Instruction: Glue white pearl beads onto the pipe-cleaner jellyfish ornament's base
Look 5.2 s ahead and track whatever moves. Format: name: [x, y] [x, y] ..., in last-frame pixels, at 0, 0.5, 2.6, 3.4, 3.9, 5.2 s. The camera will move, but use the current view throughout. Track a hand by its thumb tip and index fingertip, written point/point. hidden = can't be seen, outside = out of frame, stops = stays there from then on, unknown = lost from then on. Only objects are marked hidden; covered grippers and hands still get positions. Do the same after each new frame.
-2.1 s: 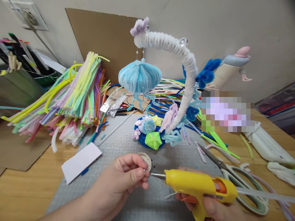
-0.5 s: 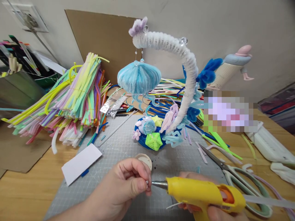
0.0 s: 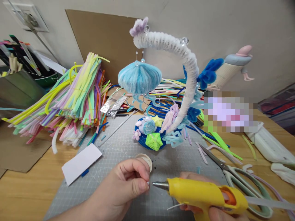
yellow hot glue gun: [204, 195] [204, 197] hidden [200, 198] [199, 196] [198, 196]
small pearl bead: [148, 183] [150, 187] [149, 185] [149, 140] hidden hidden
left hand: [154, 181]/[147, 184] [154, 188]/[148, 189] [152, 185]/[147, 187] [148, 140]/[150, 140] [148, 143]/[149, 144] [153, 143]/[152, 140]
right hand: [217, 218]/[187, 208] outside unknown

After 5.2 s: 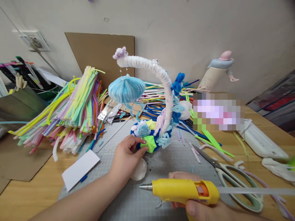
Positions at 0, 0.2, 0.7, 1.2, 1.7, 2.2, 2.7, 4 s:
yellow hot glue gun: [183, 191] [183, 191] [183, 191] [183, 190] [184, 191] [189, 183] [188, 184] [190, 181]
left hand: [146, 146]/[146, 143] [144, 145]/[145, 145] [145, 145]/[146, 145] [146, 144]/[146, 146] [134, 148]/[134, 148] [139, 171]/[145, 171] [139, 172]/[146, 175] [138, 163]/[139, 161]
right hand: [188, 210]/[175, 205] [190, 210]/[175, 208] [188, 209]/[176, 208] [190, 209]/[174, 208] [190, 210]/[175, 209] [192, 200]/[175, 195] [191, 204]/[175, 198] [194, 199]/[177, 191]

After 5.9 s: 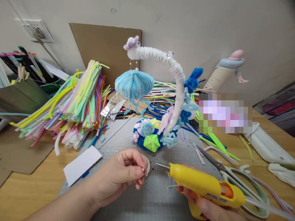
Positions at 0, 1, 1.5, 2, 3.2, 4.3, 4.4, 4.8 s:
yellow hot glue gun: hidden [204, 190] [205, 198] [205, 198] [203, 195] [201, 197] stops
small pearl bead: [143, 170] [149, 175] [150, 177] [150, 177] [150, 177] [140, 161] [140, 151] hidden
left hand: [145, 171]/[142, 170] [150, 174]/[149, 173] [152, 176]/[148, 175] [153, 177]/[148, 176] [151, 178]/[148, 176] [143, 160]/[140, 160] [141, 152]/[139, 152] [144, 145]/[146, 146]

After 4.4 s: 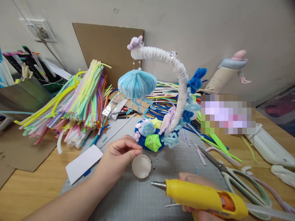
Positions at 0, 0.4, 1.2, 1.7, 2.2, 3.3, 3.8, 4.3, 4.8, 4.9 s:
yellow hot glue gun: [203, 198] [201, 198] [201, 199] [201, 199] [201, 198] [199, 197] [200, 198] [199, 198] [192, 183] [192, 178]
left hand: [143, 151]/[141, 151] [145, 145]/[147, 146] [146, 144]/[147, 145] [146, 144]/[147, 146] [148, 146]/[148, 142] [148, 147]/[148, 145] [146, 145]/[148, 146] [146, 145]/[148, 146] [131, 143]/[133, 134] [129, 144]/[130, 133]
right hand: outside/[193, 218] outside/[192, 220] outside/[190, 219] outside/[190, 218] outside/[191, 214] outside/[189, 218] outside/[190, 217] outside/[191, 220] [187, 201]/[166, 169] [190, 192]/[171, 153]

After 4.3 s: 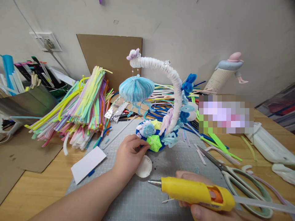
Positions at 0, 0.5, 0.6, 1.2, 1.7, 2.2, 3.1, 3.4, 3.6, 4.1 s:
yellow hot glue gun: [196, 193] [190, 180] [190, 175] [182, 171] [186, 196] [186, 206] [186, 203] stops
left hand: [147, 146]/[149, 147] [133, 144]/[135, 135] [130, 145]/[131, 134] [134, 148]/[134, 134] [135, 150]/[138, 150] [147, 172]/[153, 173] [149, 173]/[153, 169] stops
right hand: outside/[190, 214] [186, 196]/[166, 167] [188, 188]/[171, 152] [178, 181]/[164, 156] outside/[173, 208] outside outside outside outside/[179, 214] outside/[179, 216]

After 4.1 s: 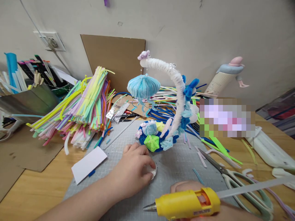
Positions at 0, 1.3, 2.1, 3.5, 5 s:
yellow hot glue gun: [188, 205] [199, 188] [204, 181] hidden [207, 194]
small pearl bead: hidden [147, 164] [147, 167] [154, 172] [155, 178]
left hand: [151, 175]/[156, 171] [150, 165]/[147, 164] [150, 167]/[148, 165] [155, 171]/[153, 172] [159, 179]/[154, 179]
right hand: outside/[181, 219] [199, 206]/[186, 202] [200, 192]/[190, 194] unknown

